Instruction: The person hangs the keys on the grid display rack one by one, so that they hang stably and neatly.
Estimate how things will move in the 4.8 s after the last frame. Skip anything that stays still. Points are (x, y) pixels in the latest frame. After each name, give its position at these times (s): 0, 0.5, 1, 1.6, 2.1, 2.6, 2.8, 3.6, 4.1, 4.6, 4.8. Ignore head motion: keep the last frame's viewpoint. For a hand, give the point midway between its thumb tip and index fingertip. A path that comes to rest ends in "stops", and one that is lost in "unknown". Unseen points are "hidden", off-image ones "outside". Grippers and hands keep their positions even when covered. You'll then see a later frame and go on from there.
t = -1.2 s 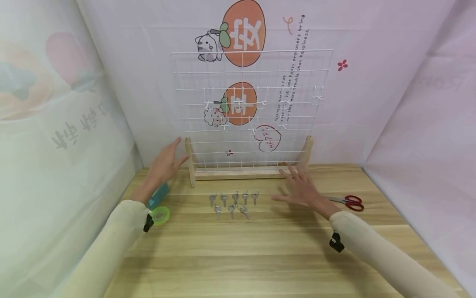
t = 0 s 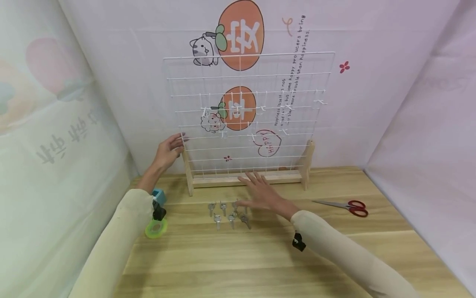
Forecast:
silver key with ring: (211, 208) (211, 208) (211, 208) (211, 208) (211, 203) (209, 183) (210, 170) (206, 124) stops
right hand: (243, 190) (227, 191) (221, 199) (219, 203) (214, 196) (213, 177) (213, 163) (209, 116) (211, 116) (219, 130) (221, 138)

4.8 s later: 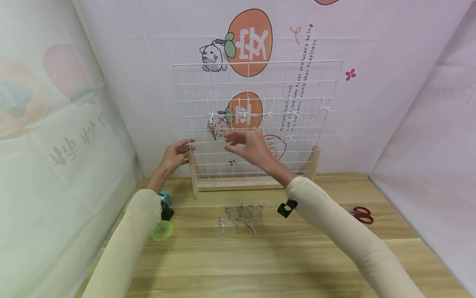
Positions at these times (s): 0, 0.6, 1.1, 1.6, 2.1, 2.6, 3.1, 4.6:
silver key with ring: (228, 211) (228, 211) (228, 211) (228, 211) (228, 211) (230, 200) (235, 188) (246, 123)
right hand: (229, 143) (235, 172) (235, 191) (232, 203) (230, 204) (233, 195) (238, 181) (252, 116)

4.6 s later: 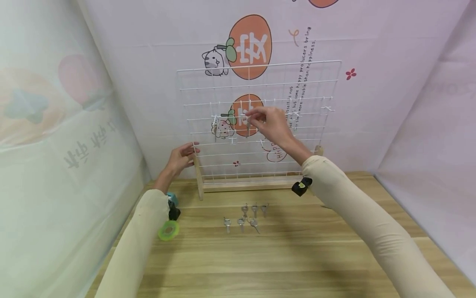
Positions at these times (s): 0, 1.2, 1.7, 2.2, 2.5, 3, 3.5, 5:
silver key with ring: (245, 210) (245, 210) (245, 210) (245, 210) (245, 210) (245, 210) (244, 210) (258, 177)
right hand: (252, 118) (257, 145) (256, 161) (255, 178) (254, 188) (252, 199) (250, 204) (263, 170)

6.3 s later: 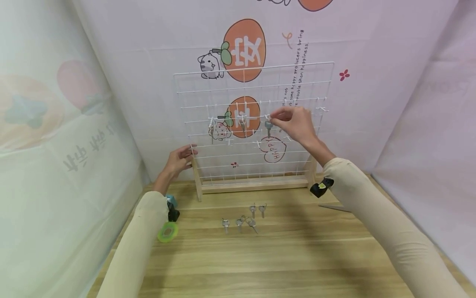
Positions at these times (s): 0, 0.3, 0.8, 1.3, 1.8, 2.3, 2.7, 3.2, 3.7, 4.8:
silver key with ring: (253, 210) (253, 210) (253, 210) (253, 210) (253, 210) (253, 210) (253, 209) (253, 209) (254, 198) (277, 159)
right hand: (276, 118) (276, 119) (274, 131) (270, 162) (265, 186) (261, 197) (259, 202) (257, 202) (257, 191) (283, 152)

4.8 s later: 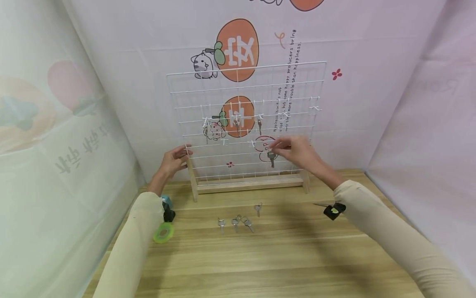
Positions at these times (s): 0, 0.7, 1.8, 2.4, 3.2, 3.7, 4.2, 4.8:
silver key with ring: (271, 158) (290, 126) (285, 124) stops
silver key with ring: (258, 209) (258, 209) (258, 209) (258, 209) (258, 209) (257, 208) (259, 206) (262, 200)
right hand: (277, 151) (298, 117) (293, 130) (277, 158) (266, 193) (265, 202) (264, 200) (269, 195)

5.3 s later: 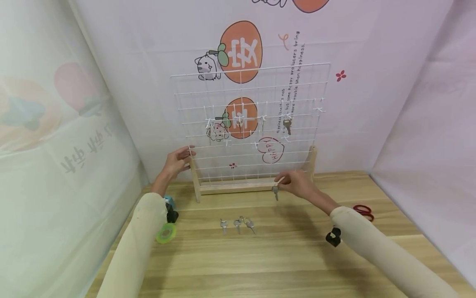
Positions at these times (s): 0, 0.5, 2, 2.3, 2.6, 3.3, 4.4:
silver key with ring: (275, 191) (292, 167) (322, 121) (323, 121) (317, 120) stops
right hand: (282, 184) (300, 161) (332, 110) (332, 112) (333, 112) (315, 134) (265, 177)

